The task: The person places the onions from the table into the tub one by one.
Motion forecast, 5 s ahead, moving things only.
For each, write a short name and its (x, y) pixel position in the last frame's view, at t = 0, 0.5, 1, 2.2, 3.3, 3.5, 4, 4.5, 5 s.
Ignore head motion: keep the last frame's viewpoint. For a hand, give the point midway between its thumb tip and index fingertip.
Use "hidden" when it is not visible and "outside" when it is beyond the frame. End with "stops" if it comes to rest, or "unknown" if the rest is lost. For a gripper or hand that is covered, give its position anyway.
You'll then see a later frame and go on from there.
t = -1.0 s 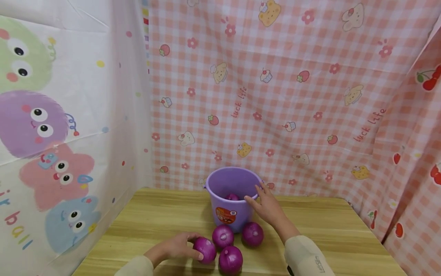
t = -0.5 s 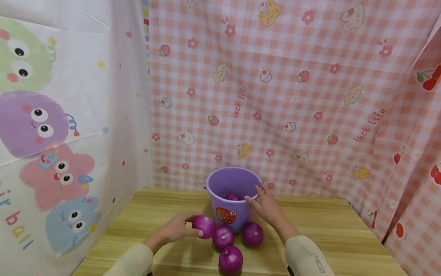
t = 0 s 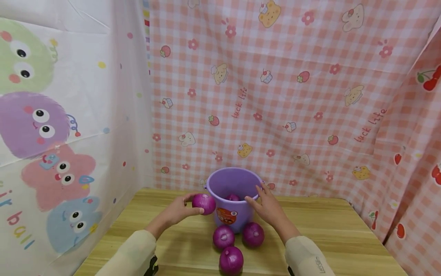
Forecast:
purple onion: (203, 204) (206, 183) (219, 175) (223, 192) stops
left hand: (203, 199) (206, 179) (218, 171) (226, 174) (215, 176) (211, 180) (205, 195) (214, 217) (217, 228)

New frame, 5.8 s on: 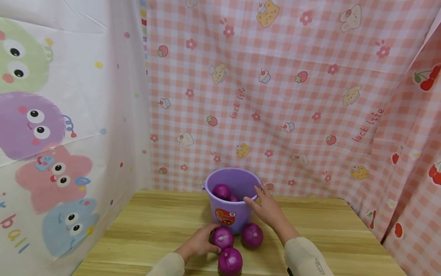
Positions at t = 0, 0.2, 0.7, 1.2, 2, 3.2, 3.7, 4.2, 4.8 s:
purple onion: (223, 238) (223, 238) (223, 238) (221, 237) (203, 218) (219, 178) (222, 194) stops
left hand: (220, 234) (220, 234) (223, 234) (220, 234) (204, 214) (217, 175) (219, 175) (219, 176) (215, 180)

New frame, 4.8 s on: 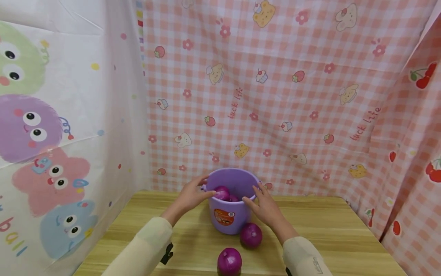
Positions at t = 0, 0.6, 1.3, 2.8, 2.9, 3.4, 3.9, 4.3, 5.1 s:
purple onion: (229, 261) (229, 261) (229, 261) (230, 261) (230, 261) (226, 248) (222, 224) (221, 208) (228, 183)
left hand: (213, 180) (213, 199) (221, 231) (229, 254) (228, 254) (226, 243) (222, 218) (221, 201) (228, 177)

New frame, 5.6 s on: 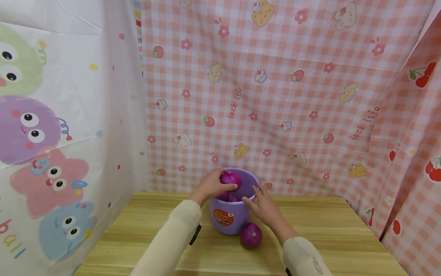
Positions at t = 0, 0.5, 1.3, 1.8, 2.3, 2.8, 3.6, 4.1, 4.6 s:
purple onion: (231, 181) (240, 195) stops
purple onion: (251, 235) (251, 235) (251, 235) (251, 235) (251, 235) (251, 235) (251, 235) (251, 235) (257, 227)
left hand: (231, 176) (233, 176) (229, 176) (224, 177) (216, 185) stops

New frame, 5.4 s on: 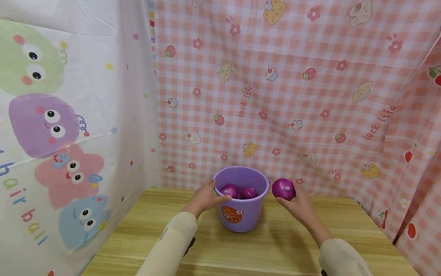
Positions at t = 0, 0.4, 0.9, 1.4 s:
purple onion: (283, 189) (275, 180) (259, 178) (248, 192)
right hand: (279, 186) (270, 176) (256, 173) unknown

